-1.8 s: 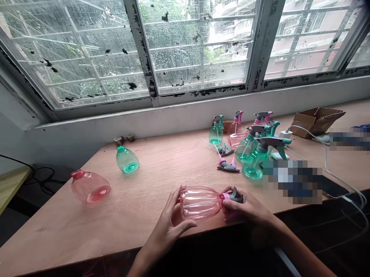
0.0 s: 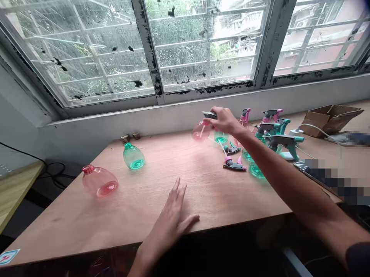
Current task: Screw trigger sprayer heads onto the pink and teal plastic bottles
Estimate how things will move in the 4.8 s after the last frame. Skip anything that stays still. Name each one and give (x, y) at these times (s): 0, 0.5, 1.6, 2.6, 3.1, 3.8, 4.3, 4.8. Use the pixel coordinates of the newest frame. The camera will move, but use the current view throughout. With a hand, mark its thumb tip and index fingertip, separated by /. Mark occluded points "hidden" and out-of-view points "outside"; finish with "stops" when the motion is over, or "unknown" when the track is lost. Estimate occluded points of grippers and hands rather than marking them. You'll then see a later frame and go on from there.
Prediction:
pink plastic bottle: (100, 182) (100, 182) (108, 182) (194, 197) (200, 196) (201, 196) (203, 198) (203, 198)
pink and grey trigger sprayer head: (234, 165) (234, 165) (226, 177) (281, 189) (236, 193) (237, 196) stops
left hand: (195, 214)/(189, 184) (195, 216)/(190, 189) (113, 181)/(96, 176) (191, 210)/(187, 184) (198, 210)/(180, 181) (201, 212)/(181, 179) (201, 215)/(182, 179) (203, 216)/(182, 178)
right hand: (204, 122)/(208, 120) (201, 118)/(202, 114) (225, 190)/(216, 179) (271, 193)/(267, 182) (234, 189)/(229, 187) (226, 199)/(223, 189) (226, 201)/(225, 195) (227, 200)/(226, 194)

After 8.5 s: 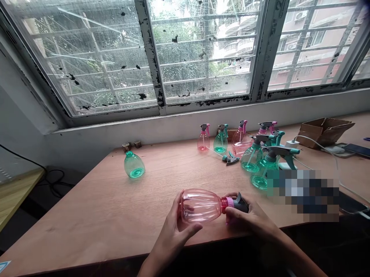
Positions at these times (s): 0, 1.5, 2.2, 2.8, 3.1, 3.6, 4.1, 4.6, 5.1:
left hand: (199, 222)/(185, 190) (201, 227)/(182, 188) stops

